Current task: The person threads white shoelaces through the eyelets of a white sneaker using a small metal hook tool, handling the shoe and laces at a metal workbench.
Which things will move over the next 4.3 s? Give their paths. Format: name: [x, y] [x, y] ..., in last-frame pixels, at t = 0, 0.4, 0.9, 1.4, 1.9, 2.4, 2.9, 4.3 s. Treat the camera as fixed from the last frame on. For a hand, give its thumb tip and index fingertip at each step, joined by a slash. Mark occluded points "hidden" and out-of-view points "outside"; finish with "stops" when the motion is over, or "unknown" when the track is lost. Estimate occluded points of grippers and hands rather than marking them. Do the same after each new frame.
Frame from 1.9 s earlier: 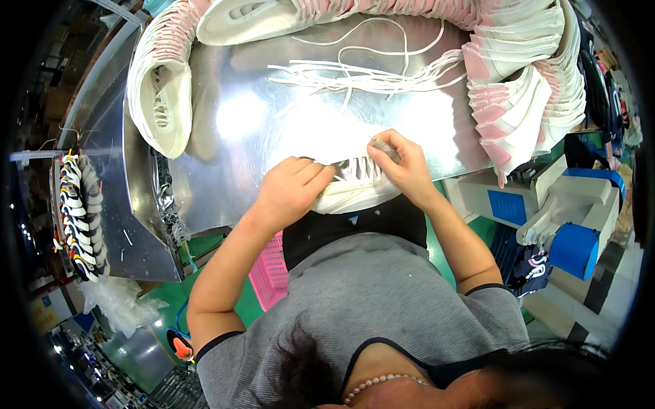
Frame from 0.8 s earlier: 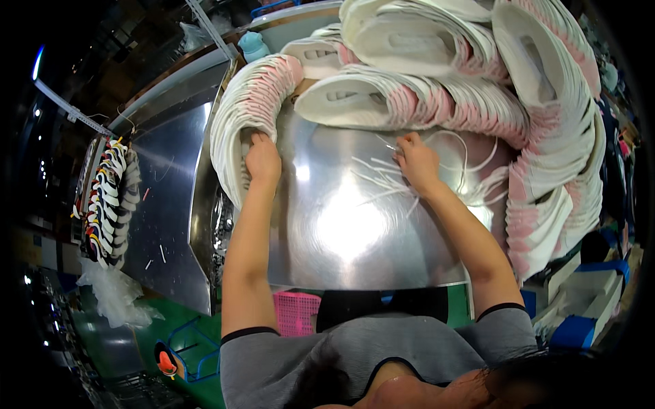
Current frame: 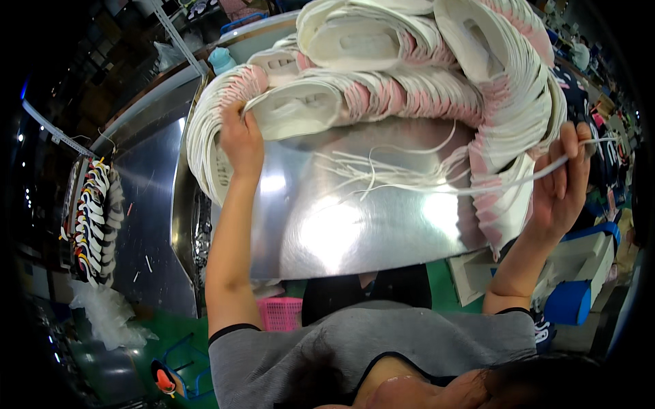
white sneaker upper: [295, 110] [331, 224] [322, 228] [331, 234] [330, 238] [325, 239] [324, 236] [334, 235]
white shoelace: [491, 186] [392, 275] [365, 256] [366, 256] [361, 249] [365, 251] [350, 249] [363, 237]
small metal hook tool: [401, 158] [392, 243] [368, 225] [367, 230] [371, 235] [374, 231] [390, 206] [370, 214]
left hand: [256, 118]/[253, 110] [358, 243]/[356, 226] [324, 242]/[310, 227] [337, 222]/[355, 227] [347, 233]/[349, 224] [355, 238]/[353, 225] [336, 237]/[345, 234] [350, 238]/[347, 230]
right hand: [571, 150]/[567, 137] [387, 245]/[382, 245] [354, 229]/[352, 234] [358, 234]/[356, 236] [361, 241]/[363, 243] [369, 237]/[367, 232] [380, 218]/[384, 200] [356, 220]/[355, 213]

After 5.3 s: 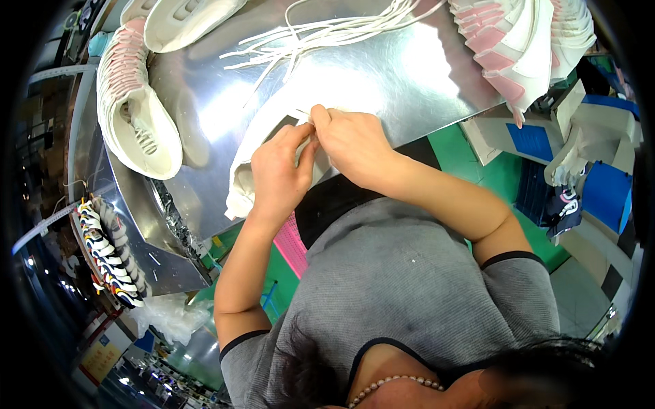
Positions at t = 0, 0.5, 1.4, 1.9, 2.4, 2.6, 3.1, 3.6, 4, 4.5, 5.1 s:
white sneaker upper: [297, 145] [268, 125] [277, 155] [289, 145] [285, 154] [287, 152] [291, 134] [260, 146] [272, 138] [278, 145] [278, 144]
white shoelace: [311, 125] [334, 144] [335, 153] [333, 157] [324, 157] [324, 156] [208, 169] [314, 154] [318, 144] stops
small metal hook tool: [351, 73] [371, 63] [374, 94] [371, 95] [356, 102] [355, 101] [377, 72] [397, 65] [330, 90] [312, 110] hidden
left hand: [313, 144]/[313, 130] [294, 146]/[286, 124] [317, 129]/[319, 123] [278, 135]/[276, 135] [299, 132]/[301, 126] [301, 128]/[302, 123] [149, 232]/[145, 233] [277, 157]/[272, 152] [270, 150]/[253, 133] [284, 128]/[282, 124] [287, 141]/[282, 134]
right hand: [326, 138]/[324, 124] [339, 91]/[351, 63] [350, 104]/[357, 99] [344, 105]/[355, 90] [332, 114]/[341, 104] [332, 118]/[338, 111] [343, 82]/[359, 72] [372, 80]/[370, 72] [305, 114]/[302, 106] [297, 125]/[304, 101] [309, 130]/[308, 124]

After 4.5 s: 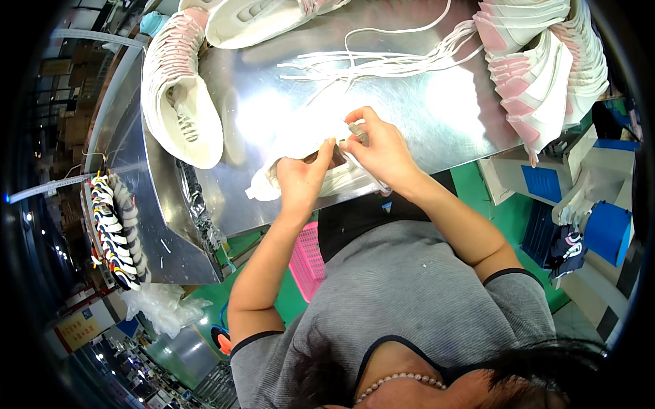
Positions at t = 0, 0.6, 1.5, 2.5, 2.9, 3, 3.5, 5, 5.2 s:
white sneaker upper: [322, 158] [324, 157] [335, 150] [338, 146] [340, 144] [342, 145] [350, 151] [341, 165] [343, 158]
white shoelace: [358, 164] [359, 166] [365, 152] [358, 152] [361, 150] [363, 151] [355, 163] [364, 174] [358, 169]
small metal hook tool: [357, 132] hidden hidden hidden hidden hidden [358, 158] hidden hidden
left hand: [331, 143]/[328, 140] [332, 155]/[328, 148] [330, 162]/[336, 149] [346, 164]/[334, 158] [350, 165]/[339, 159] [353, 168]/[344, 161] [360, 179]/[356, 173] [355, 169]/[345, 150] [345, 167]/[334, 143]
right hand: [342, 143]/[351, 123] [354, 149]/[353, 144] [358, 112]/[358, 101] [374, 168]/[377, 162] [378, 167]/[381, 162] [371, 166]/[374, 161] [368, 165]/[360, 156] [369, 166]/[372, 156] [361, 161]/[362, 148]

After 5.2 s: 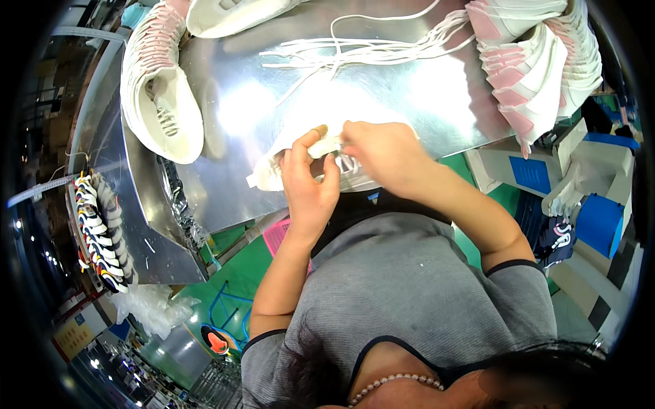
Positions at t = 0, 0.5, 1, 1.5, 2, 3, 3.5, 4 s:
white sneaker upper: [330, 148] [336, 146] [319, 115] [329, 116] [334, 131] [340, 138] [329, 142] [344, 144]
white shoelace: [346, 160] [364, 146] [352, 132] [364, 132] [361, 121] [360, 135] [354, 159] [373, 153]
small metal hook tool: hidden [408, 145] [408, 180] [396, 144] [382, 108] hidden hidden hidden
left hand: [332, 158]/[320, 133] [319, 161]/[305, 136] [331, 139]/[321, 131] [343, 153]/[344, 140] [354, 148]/[345, 129] [363, 156]/[354, 151] [340, 166]/[345, 162] [354, 174]/[357, 166]
right hand: [349, 151]/[350, 137] [385, 150]/[399, 139] [386, 186]/[385, 178] [363, 188]/[362, 188] [366, 116]/[365, 107] [371, 151]/[378, 144] [363, 159]/[358, 142] unknown

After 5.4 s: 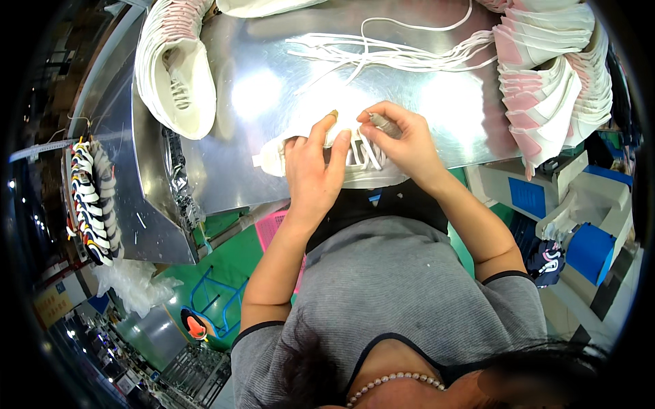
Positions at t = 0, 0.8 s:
right hand: [364, 128]/[360, 119] [372, 145]/[376, 139]

